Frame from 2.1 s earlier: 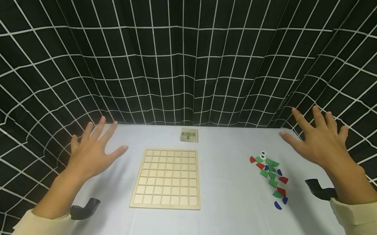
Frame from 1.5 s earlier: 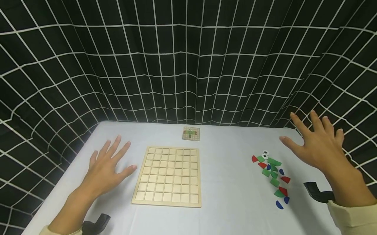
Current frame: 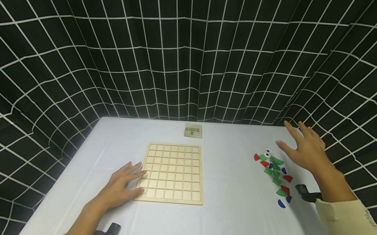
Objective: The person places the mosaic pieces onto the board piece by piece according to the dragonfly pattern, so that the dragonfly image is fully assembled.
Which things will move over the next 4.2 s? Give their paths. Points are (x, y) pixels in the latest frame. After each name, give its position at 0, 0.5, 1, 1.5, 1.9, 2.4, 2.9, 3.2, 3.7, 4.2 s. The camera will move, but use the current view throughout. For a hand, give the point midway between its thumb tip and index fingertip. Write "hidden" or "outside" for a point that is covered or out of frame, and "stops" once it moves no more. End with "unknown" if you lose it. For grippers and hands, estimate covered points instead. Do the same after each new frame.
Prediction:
white eye tile with black pupil: (267, 155) (267, 155) (267, 155) (267, 155) (267, 155) (268, 155) (269, 154) (271, 149) (268, 145) (255, 145)
right hand: (286, 131) (284, 134) (283, 136) (274, 151) (271, 155) (270, 156) (272, 155) (274, 149) (270, 146) (256, 146)

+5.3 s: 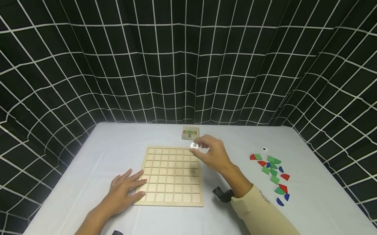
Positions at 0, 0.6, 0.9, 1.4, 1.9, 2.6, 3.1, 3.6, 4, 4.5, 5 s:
white eye tile with black pupil: (194, 146) (174, 147) (170, 149) (167, 154) (165, 156) stops
right hand: (196, 147) (175, 149) (171, 150) (168, 155) (166, 157) (169, 157) (176, 148) (206, 137) (234, 129) (265, 124) (270, 132)

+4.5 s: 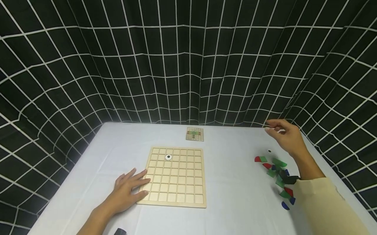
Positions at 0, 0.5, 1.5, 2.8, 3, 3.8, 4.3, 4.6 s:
white eye tile with black pupil: (270, 151) (270, 151) (268, 151) (263, 145) (258, 146) (219, 145) (189, 144) (180, 145)
right hand: (271, 126) (276, 134) (272, 151) (265, 146) (260, 145) (220, 147) (190, 146) (181, 146)

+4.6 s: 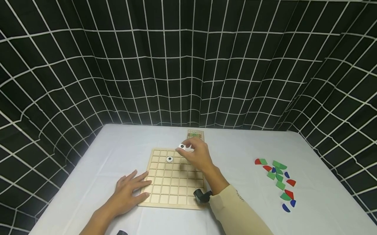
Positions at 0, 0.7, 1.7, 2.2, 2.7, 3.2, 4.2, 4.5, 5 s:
white eye tile with black pupil: (182, 146) (179, 156) (177, 159) stops
right hand: (183, 148) (180, 156) (183, 152) (208, 144) (249, 143) (288, 153) (284, 171) (282, 171) (280, 175)

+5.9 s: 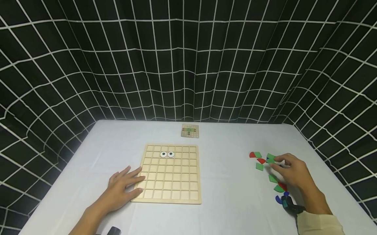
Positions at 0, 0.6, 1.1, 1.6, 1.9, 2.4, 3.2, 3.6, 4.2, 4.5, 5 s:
green quarter-circle mosaic tile: (270, 160) (245, 154) (202, 151) (174, 149) (166, 150) (164, 158) (163, 162) stops
right hand: (275, 163) (252, 157) (210, 153) (180, 150) (171, 152) (169, 158) (167, 162) (168, 157) (188, 152) (210, 152) (250, 157)

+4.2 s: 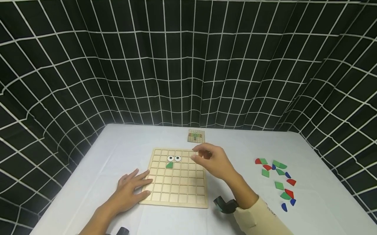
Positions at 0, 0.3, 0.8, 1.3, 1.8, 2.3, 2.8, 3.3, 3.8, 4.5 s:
green quarter-circle mosaic tile: (280, 172) (280, 172) (280, 172) (280, 172) (280, 172) (280, 172) (281, 171) (282, 171) (284, 166) (278, 162)
right hand: (196, 155) (218, 156) (257, 161) (284, 157) (288, 162) (284, 170) (283, 173) (284, 173) (289, 167) (279, 162)

